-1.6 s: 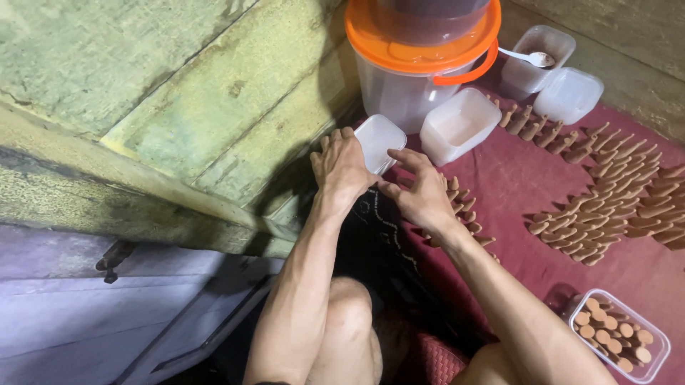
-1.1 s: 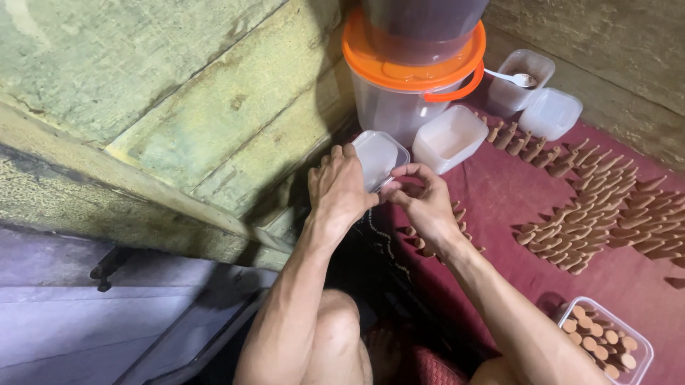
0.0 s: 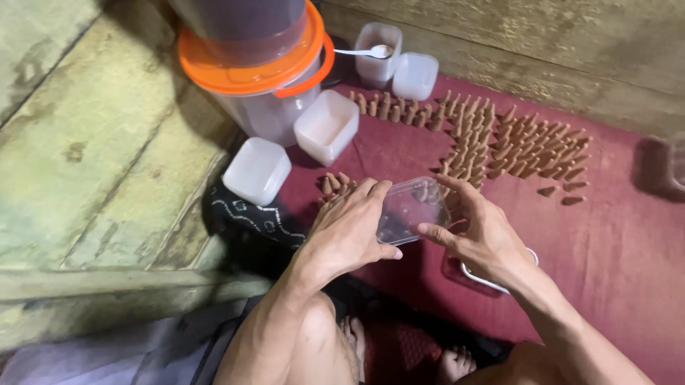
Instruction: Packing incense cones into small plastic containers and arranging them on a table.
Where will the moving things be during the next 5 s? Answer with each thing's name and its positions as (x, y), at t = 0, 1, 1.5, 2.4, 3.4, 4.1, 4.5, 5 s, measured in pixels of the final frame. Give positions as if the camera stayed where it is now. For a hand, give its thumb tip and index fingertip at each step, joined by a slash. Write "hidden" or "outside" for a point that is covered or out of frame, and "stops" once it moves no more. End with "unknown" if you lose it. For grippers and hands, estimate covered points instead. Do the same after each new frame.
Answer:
clear plastic lid: (410, 211) (498, 254) (503, 261) (502, 266) (512, 264) (505, 261) (513, 263) (666, 233)
clear plastic container of incense cones: (495, 274) (495, 274) (501, 264) (501, 268) (510, 266) (502, 263) (509, 265) (658, 237)
left hand: (394, 255)/(387, 182) (465, 286)/(486, 222) (470, 292)/(500, 231) (467, 293)/(493, 237) (519, 294)/(531, 232) (505, 292)/(512, 224) (486, 292)/(509, 229) (619, 240)/(627, 199)
right hand: (418, 231)/(438, 178) (500, 299)/(512, 231) (511, 308)/(529, 250) (518, 311)/(532, 259) (520, 302)/(529, 249) (505, 313)/(519, 232) (536, 311)/(528, 245) (645, 278)/outside

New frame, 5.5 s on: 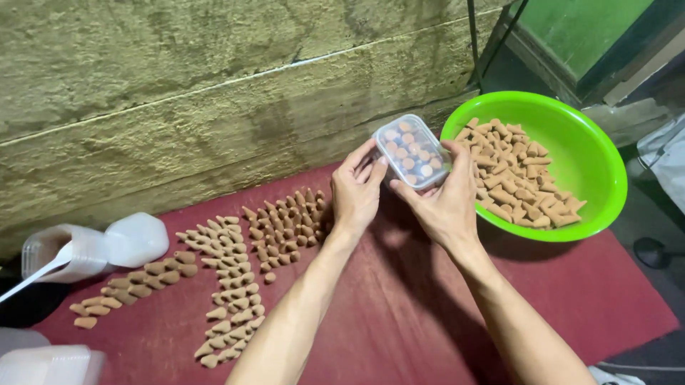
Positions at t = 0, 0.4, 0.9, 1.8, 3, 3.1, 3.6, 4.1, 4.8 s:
clear plastic lid: (411, 151) (408, 137) stops
brown incense cone: (322, 260) (322, 260) (322, 260) (322, 260) (329, 251) stops
left hand: (384, 161)/(376, 139) (377, 133)/(379, 124) (379, 160)/(371, 150) outside/(291, 375) (334, 258)/(327, 248) (332, 254)/(326, 245) (334, 251)/(326, 244) (335, 266)/(325, 263) outside
right hand: (393, 185)/(444, 141) (386, 163)/(436, 130) (390, 198)/(440, 143) (342, 266)/(352, 243) (349, 266)/(349, 235) (349, 266)/(348, 241) (345, 257)/(348, 244) (345, 257)/(350, 245) (282, 315)/(292, 302)

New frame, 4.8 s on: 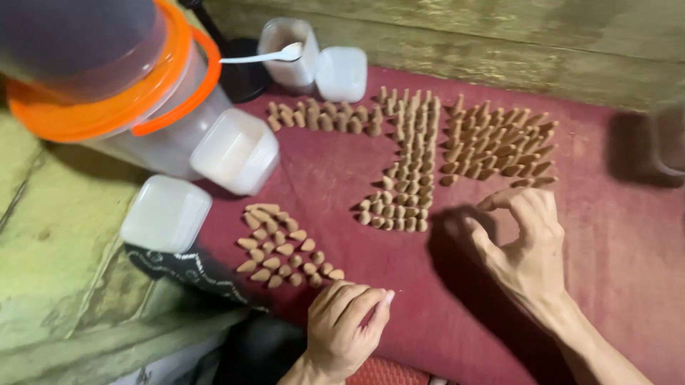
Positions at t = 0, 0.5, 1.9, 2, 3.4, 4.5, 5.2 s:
brown incense cone: (335, 275) (335, 275) (377, 273) (393, 270) (501, 180) (528, 183) (535, 180)
brown incense cone: hidden (295, 282) (361, 277) (376, 277) (501, 203) (507, 208) (505, 208)
left hand: (389, 289)/(384, 298) (304, 292)/(292, 287) (366, 283)/(359, 282) (380, 284)/(373, 280) (504, 208)/(500, 199) (507, 210)/(506, 205) (499, 211)/(494, 200)
right hand: (470, 218)/(486, 213) (326, 289)/(329, 262) (373, 276)/(375, 270) (391, 275)/(393, 264) (498, 186)/(512, 174) (525, 182)/(538, 185) (505, 218)/(503, 200)

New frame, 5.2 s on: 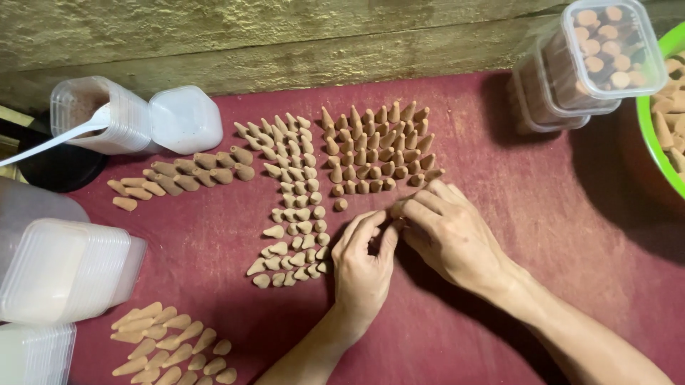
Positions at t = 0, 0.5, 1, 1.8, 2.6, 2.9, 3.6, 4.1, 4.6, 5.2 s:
brown incense cone: (397, 219) (405, 188) (402, 186) (403, 185) (409, 180) (409, 180) (404, 185) (404, 185) (404, 185) hidden
left hand: (393, 224)/(386, 213) (407, 232)/(398, 215) (406, 234)/(401, 221) (410, 235)/(400, 220) (410, 239)/(400, 225) (410, 239)/(400, 224) (411, 239)/(401, 226) (410, 240)/(400, 227) (408, 244)/(400, 230) (396, 362)/(379, 307)
right hand: (401, 229)/(394, 210) (405, 196)/(415, 188) (401, 194)/(410, 189) (405, 191)/(411, 180) (409, 184)/(418, 178) (408, 184)/(415, 178) (410, 188)/(424, 167) (424, 196)/(429, 177) (442, 212)/(440, 190) (373, 275)/(372, 254)

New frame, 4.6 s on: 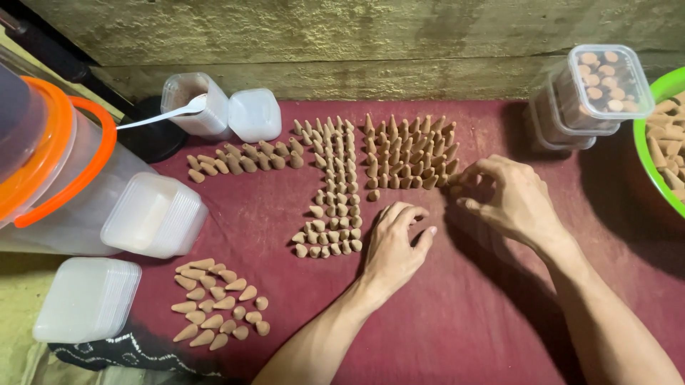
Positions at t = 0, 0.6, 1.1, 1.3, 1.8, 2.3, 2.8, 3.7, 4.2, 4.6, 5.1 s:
brown incense cone: hidden hidden (243, 305) (242, 303) (264, 299) (399, 228) (440, 190) (442, 188) (442, 188) hidden hidden
brown incense cone: hidden hidden (237, 319) (240, 316) (254, 327) hidden hidden (395, 269) (401, 240) (393, 201) (388, 190)
left hand: (432, 230)/(426, 217) (418, 318)/(405, 274) (263, 326)/(246, 321) (264, 323)/(250, 319) (266, 331)/(263, 332) (353, 305)/(349, 305) (391, 283)/(387, 282) (397, 273)/(393, 265) (396, 251)/(397, 235) (400, 251)/(399, 250) (402, 256)/(401, 249)
right hand: (464, 206)/(463, 188) (402, 245)/(402, 230) (281, 313)/(269, 295) (259, 308)/(247, 290) (278, 310)/(274, 297) (415, 230)/(415, 219) (444, 198)/(452, 188) (423, 237)/(427, 217) (404, 248)/(405, 238) (398, 200)/(404, 192) (392, 191)/(397, 187)

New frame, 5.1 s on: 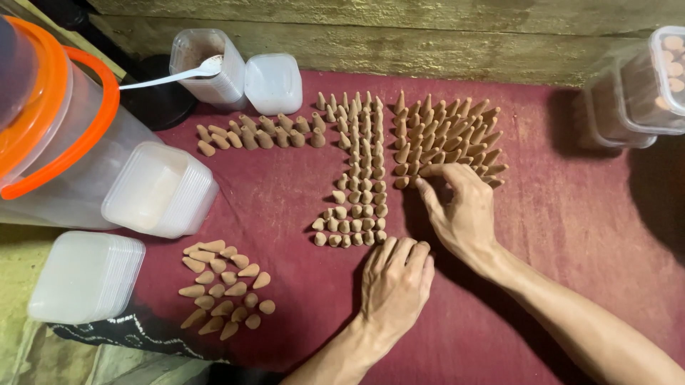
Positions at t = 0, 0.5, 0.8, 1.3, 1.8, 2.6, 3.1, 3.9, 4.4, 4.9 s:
brown incense cone: hidden hidden hidden (245, 315) (247, 314) (252, 312) (312, 318) (455, 199) (451, 185) (449, 181)
brown incense cone: hidden hidden hidden hidden (233, 326) (243, 327) (261, 332) (443, 207) (441, 184) hidden
left hand: (428, 254)/(427, 246) (428, 255)/(427, 246) (434, 283)/(427, 270) (292, 323)/(283, 329) (244, 325)/(228, 323) (252, 320)/(239, 328) (268, 333)/(263, 332) (448, 207)/(445, 203) (441, 184)/(441, 179) (435, 181)/(435, 178)
right hand: (420, 181)/(425, 177) (421, 185)/(429, 178) (423, 188)/(432, 182) (338, 292)/(340, 276) (267, 315)/(265, 295) (265, 316)/(273, 304) (317, 321)/(321, 308) (444, 207)/(448, 190) (442, 198)/(449, 182) (440, 194)/(448, 184)

